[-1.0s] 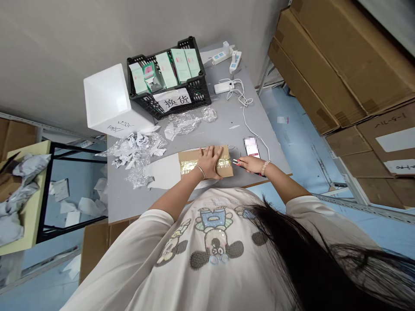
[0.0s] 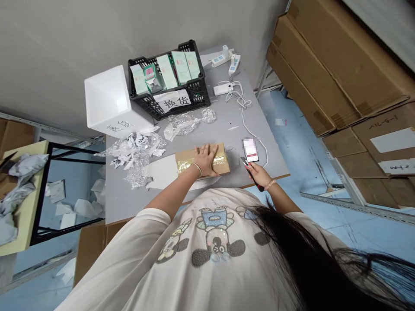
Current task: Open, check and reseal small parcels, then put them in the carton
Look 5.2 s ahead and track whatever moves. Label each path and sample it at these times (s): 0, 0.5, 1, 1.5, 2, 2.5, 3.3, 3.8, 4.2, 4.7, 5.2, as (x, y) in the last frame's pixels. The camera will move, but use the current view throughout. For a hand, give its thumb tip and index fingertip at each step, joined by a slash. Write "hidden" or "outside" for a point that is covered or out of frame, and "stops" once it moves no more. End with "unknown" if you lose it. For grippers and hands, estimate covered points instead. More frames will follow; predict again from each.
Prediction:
small taped cardboard box: (202, 161) (189, 164) (195, 162) (197, 164) (201, 161) (201, 162) (202, 161) (195, 160) stops
red and black utility knife: (253, 175) (237, 177) (215, 162) (196, 145) hidden hidden (223, 186) (222, 157) (230, 159) stops
left hand: (219, 177)/(216, 146) (184, 157)/(174, 152) (194, 170)/(192, 174) (191, 153)/(188, 141) (193, 152)/(190, 141) (193, 152)/(190, 141) (184, 148)/(183, 148) (180, 177)/(176, 175) (201, 170)/(186, 157) (212, 170)/(202, 154) (212, 170)/(205, 154)
right hand: (248, 166)/(247, 171) (232, 166)/(230, 171) (207, 151)/(208, 156) (195, 147)/(200, 147) (196, 151)/(198, 145) (200, 160)/(202, 158) (223, 174)/(219, 177) (219, 145)/(217, 151) (224, 149)/(223, 154) (221, 152)/(222, 156) (223, 153)/(224, 157)

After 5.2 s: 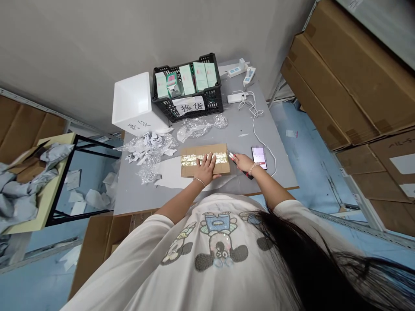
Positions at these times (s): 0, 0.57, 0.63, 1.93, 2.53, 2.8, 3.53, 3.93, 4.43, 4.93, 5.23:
red and black utility knife: (241, 166) (246, 174) (249, 174) hidden hidden hidden (240, 171) (236, 166) (238, 164) (238, 168) (239, 171)
left hand: (220, 174)/(215, 158) (221, 173)/(215, 157) (220, 174)/(215, 158) (180, 176)/(184, 175) (188, 160)/(187, 159) (186, 164)/(186, 166) (218, 175)/(212, 159) stops
right hand: (232, 159)/(233, 163) (238, 168)/(240, 172) (241, 165)/(242, 170) (226, 172)/(227, 164) (226, 156)/(228, 155) (229, 165)/(227, 163) (237, 168)/(238, 165) (229, 156)/(228, 160) (231, 155)/(232, 160) (231, 159)/(232, 164) (231, 164)/(233, 169)

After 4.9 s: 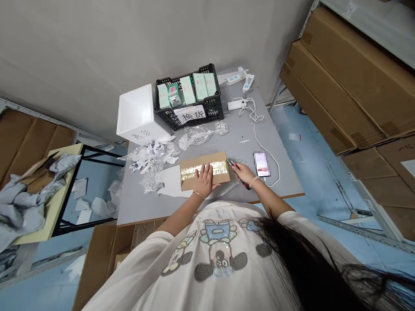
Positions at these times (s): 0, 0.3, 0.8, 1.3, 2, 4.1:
small taped cardboard box: (204, 170) (204, 170) (204, 170) (205, 171) (206, 169) (208, 162)
red and black utility knife: (239, 175) (241, 178) (246, 186) (221, 169) (189, 171) hidden
right hand: (232, 166)/(233, 171) (233, 172)/(235, 176) (238, 183)/(240, 186) (220, 173)/(224, 171) (191, 172)/(193, 171) unknown

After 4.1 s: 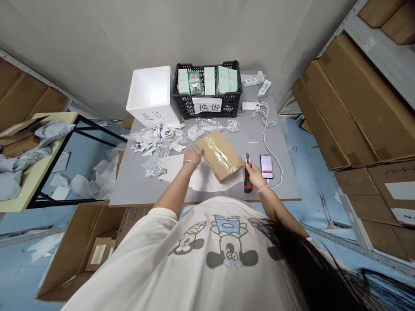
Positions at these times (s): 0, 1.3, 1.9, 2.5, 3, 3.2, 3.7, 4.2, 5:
small taped cardboard box: (220, 155) (212, 161) stops
red and black utility knife: hidden (242, 169) (245, 172) (245, 171) (247, 185) (253, 184) (246, 175) (247, 184) (252, 177)
left hand: (203, 150)/(196, 151) (221, 174)/(216, 159) unknown

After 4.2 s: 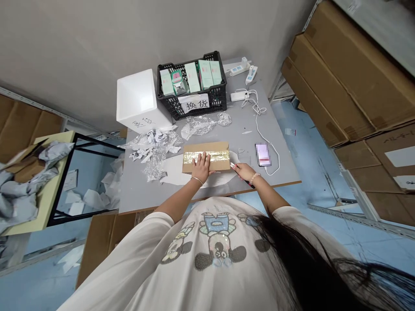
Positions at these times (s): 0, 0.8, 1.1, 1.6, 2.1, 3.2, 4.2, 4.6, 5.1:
red and black utility knife: (242, 175) (248, 166) (244, 168) (242, 172) stops
left hand: (215, 170)/(209, 155) (217, 170)/(210, 156) (213, 172)/(210, 161) (200, 173)/(201, 165) (197, 167)/(197, 158) (188, 143)/(181, 139) (205, 171)/(202, 169) (190, 168)/(186, 157) (194, 178)/(191, 151)
right hand: (232, 168)/(236, 173) (247, 171)/(248, 167) (242, 168)/(245, 163) (215, 172)/(212, 162) (212, 172)/(212, 161) (215, 187)/(216, 184) (210, 165)/(211, 163) (226, 155)/(225, 153) (225, 157)/(225, 152)

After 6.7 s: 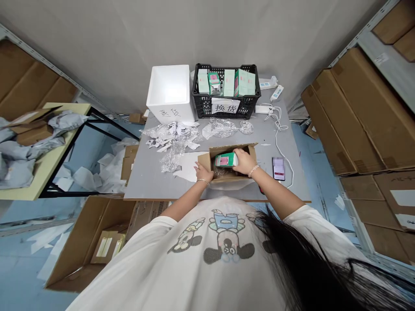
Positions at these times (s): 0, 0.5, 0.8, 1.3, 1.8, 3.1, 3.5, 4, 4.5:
small taped cardboard box: (230, 163) (229, 146) stops
green and pink product box: (228, 160) (255, 145) (235, 173) (230, 177) (230, 179) (229, 179) (229, 182) (229, 184) (233, 182)
left hand: (212, 171)/(197, 161) (210, 152)/(203, 144) (210, 148)/(203, 142) (196, 165)/(189, 160) (229, 185)/(228, 175) (219, 176)/(220, 173) (220, 181)/(225, 177) (231, 194)/(229, 172) (233, 192)/(237, 172)
right hand: (234, 167)/(233, 154) (262, 160)/(269, 138) (244, 183)/(241, 165) (232, 184)/(226, 170) (229, 182)/(237, 168) (230, 181)/(236, 170) (240, 179)/(240, 176) (230, 187)/(226, 180) (233, 187)/(233, 180)

